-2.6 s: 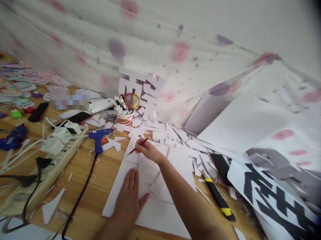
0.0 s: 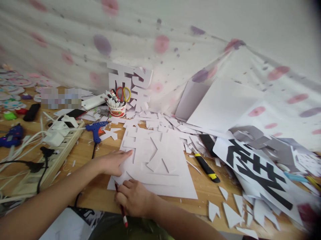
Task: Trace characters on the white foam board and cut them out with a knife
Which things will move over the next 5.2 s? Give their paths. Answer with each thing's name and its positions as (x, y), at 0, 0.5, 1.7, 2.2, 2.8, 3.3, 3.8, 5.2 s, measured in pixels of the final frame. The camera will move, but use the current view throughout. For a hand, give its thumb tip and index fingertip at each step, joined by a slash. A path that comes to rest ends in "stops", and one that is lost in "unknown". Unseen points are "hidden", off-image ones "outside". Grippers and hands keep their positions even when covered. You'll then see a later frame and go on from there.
red pencil: (121, 205) (127, 209) (135, 177) (134, 186) (133, 193) (154, 170) (151, 170) (138, 187)
left hand: (117, 172)/(132, 150) (118, 172)/(132, 151) (118, 175)/(131, 151) (118, 175)/(131, 151) (119, 175)/(131, 151) (130, 170)/(132, 151) (138, 170)/(138, 152) (137, 170)/(142, 151)
right hand: (117, 203)/(119, 199) (123, 206)/(123, 205) (133, 177)/(131, 183) (131, 188)/(129, 186) (130, 195)/(132, 193) (151, 172)/(146, 169) (149, 172)/(145, 169) (135, 188)/(132, 183)

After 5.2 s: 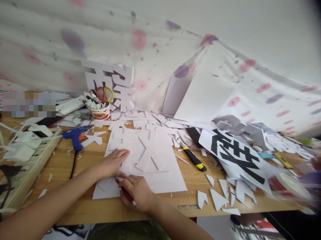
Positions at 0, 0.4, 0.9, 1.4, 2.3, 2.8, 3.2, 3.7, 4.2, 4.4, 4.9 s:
red pencil: (125, 191) (127, 195) (145, 199) (166, 193) (186, 185) (185, 173) (152, 153) (134, 147) (132, 140) stops
left hand: (125, 174)/(130, 153) (125, 174)/(130, 153) (126, 175)/(130, 152) (125, 174)/(129, 152) (125, 173)/(129, 152) (124, 174)/(129, 152) (124, 175)/(129, 153) (124, 178)/(129, 153) (122, 177)/(128, 153) (123, 176)/(129, 153) (123, 142)/(127, 137)
right hand: (122, 193)/(119, 189) (123, 196)/(122, 194) (142, 200)/(140, 201) (163, 192)/(161, 193) (184, 186)/(183, 189) (179, 172)/(177, 172) (148, 150)/(146, 151) (132, 151)/(128, 146) (131, 144)/(127, 139) stops

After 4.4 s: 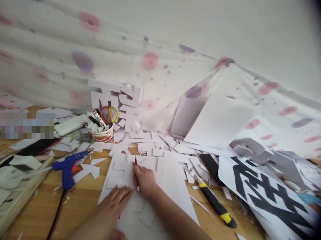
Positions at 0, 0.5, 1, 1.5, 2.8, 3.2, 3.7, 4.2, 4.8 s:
red pencil: (137, 173) (138, 173) (138, 173) (140, 143) (142, 146) (146, 146) (147, 147) (144, 151) (150, 148)
left hand: (122, 239)/(132, 192) (125, 177)/(131, 168) (131, 173)/(133, 163) stops
right hand: (135, 176)/(133, 169) (135, 177)/(133, 171) (137, 176)/(133, 166) (138, 141)/(136, 145) (138, 146)/(137, 148) (141, 147)/(141, 149) (143, 148)/(142, 151) (140, 152)/(140, 155) (144, 148)/(143, 151)

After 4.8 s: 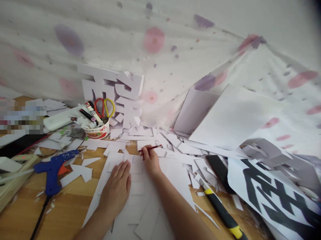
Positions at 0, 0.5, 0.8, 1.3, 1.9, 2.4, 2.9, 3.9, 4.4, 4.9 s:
red pencil: (150, 148) (144, 154) (144, 154) (143, 152) (154, 151) (147, 172) (143, 180) (153, 178) (155, 179) (147, 184)
left hand: (130, 176)/(131, 164) (133, 177)/(132, 164) (138, 183)/(133, 164) (139, 185)/(132, 165) (139, 185)/(133, 165) (139, 186)/(132, 165) (138, 185)/(132, 165) (140, 186)/(132, 165) stops
right hand: (144, 148)/(142, 152) (140, 154)/(139, 157) (139, 155)/(138, 158) (139, 156)/(140, 158) (147, 152)/(145, 156) (141, 171)/(138, 173) (137, 179)/(133, 179) (148, 175)/(144, 174) (149, 176)/(145, 176) (145, 183)/(141, 182)

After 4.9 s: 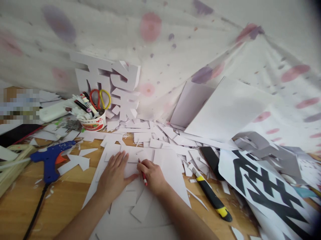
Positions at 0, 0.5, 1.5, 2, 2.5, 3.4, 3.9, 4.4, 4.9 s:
red pencil: (142, 172) (143, 172) (141, 165) (141, 165) (135, 155) (150, 156) (151, 157) (152, 165) (151, 165)
right hand: (141, 171)/(137, 170) (142, 174)/(138, 175) (135, 164)/(131, 164) (135, 164)/(131, 170) (131, 156)/(131, 162) (145, 159)/(144, 164) (146, 159)/(145, 165) (147, 166)/(147, 173) (147, 166)/(146, 172)

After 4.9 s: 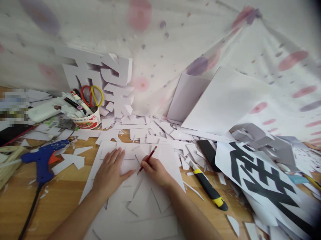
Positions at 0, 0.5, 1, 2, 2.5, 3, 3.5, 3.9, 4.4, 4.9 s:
red pencil: (147, 161) (149, 157) (144, 175) (137, 188) (150, 184) (152, 184) (141, 184) (139, 186) (138, 179) (129, 169)
right hand: (142, 162)/(142, 167) (144, 158)/(143, 162) (139, 174)/(134, 176) (132, 188)/(127, 187) (143, 183)/(139, 184) (145, 182)/(141, 184) (136, 184)/(131, 182) (133, 186)/(127, 184) (132, 180)/(128, 186) (124, 174)/(124, 178)

